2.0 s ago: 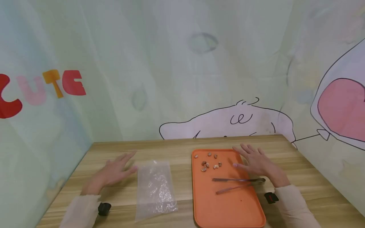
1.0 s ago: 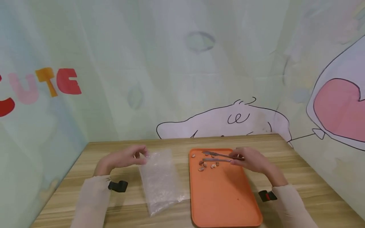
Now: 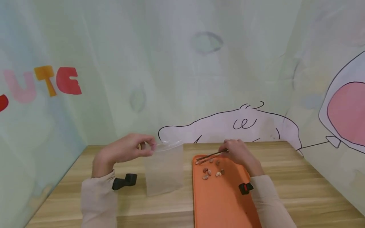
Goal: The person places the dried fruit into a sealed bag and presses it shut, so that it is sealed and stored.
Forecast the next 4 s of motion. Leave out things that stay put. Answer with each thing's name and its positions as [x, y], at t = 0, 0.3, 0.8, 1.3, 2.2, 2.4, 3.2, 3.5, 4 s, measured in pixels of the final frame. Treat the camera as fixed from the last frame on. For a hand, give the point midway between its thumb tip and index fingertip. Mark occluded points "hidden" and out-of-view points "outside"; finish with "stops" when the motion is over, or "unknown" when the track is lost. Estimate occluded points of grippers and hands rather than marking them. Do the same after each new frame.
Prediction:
metal tongs: [217, 154] [216, 154] [216, 148] [202, 139] [230, 152] [230, 153] [225, 152] [223, 153] [202, 137]
dried fruit piece: [197, 163] [196, 162] [194, 152] [175, 141] [165, 195] [166, 194] [171, 195] stops
dried fruit piece: [211, 161] [211, 161] [211, 161] [211, 161] [211, 161] [208, 158] [203, 162] [203, 160] [175, 139]
right hand: [212, 154] [210, 153] [212, 147] [205, 139] [227, 152] [227, 152] [222, 152] [220, 152] [204, 138]

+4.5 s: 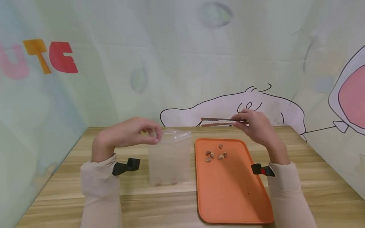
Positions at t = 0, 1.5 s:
clear zip bag: [169, 158] [172, 151]
metal tongs: [226, 122] [219, 115]
dried fruit piece: [221, 146] [192, 112]

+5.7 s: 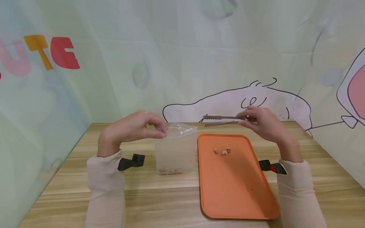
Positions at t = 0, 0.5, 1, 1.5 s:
metal tongs: [229, 120] [234, 144] [226, 119] [220, 117]
dried fruit piece: [216, 151] [216, 151] [202, 119] hidden
right hand: [229, 122] [234, 143] [226, 121] [222, 120]

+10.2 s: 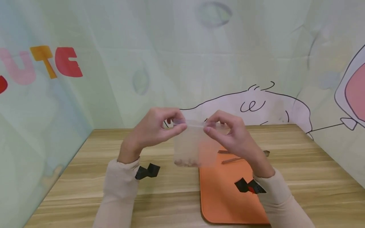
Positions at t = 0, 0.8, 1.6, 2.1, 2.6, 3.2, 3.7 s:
clear zip bag: [196, 144] [200, 148] [205, 155] [203, 153] [209, 155] [202, 152] [183, 156]
left hand: [178, 128] [184, 130] [193, 134] [190, 134] [186, 132] [176, 131] [159, 141]
right hand: [199, 130] [199, 132] [195, 134] [202, 134] [216, 127] [222, 129] [204, 141]

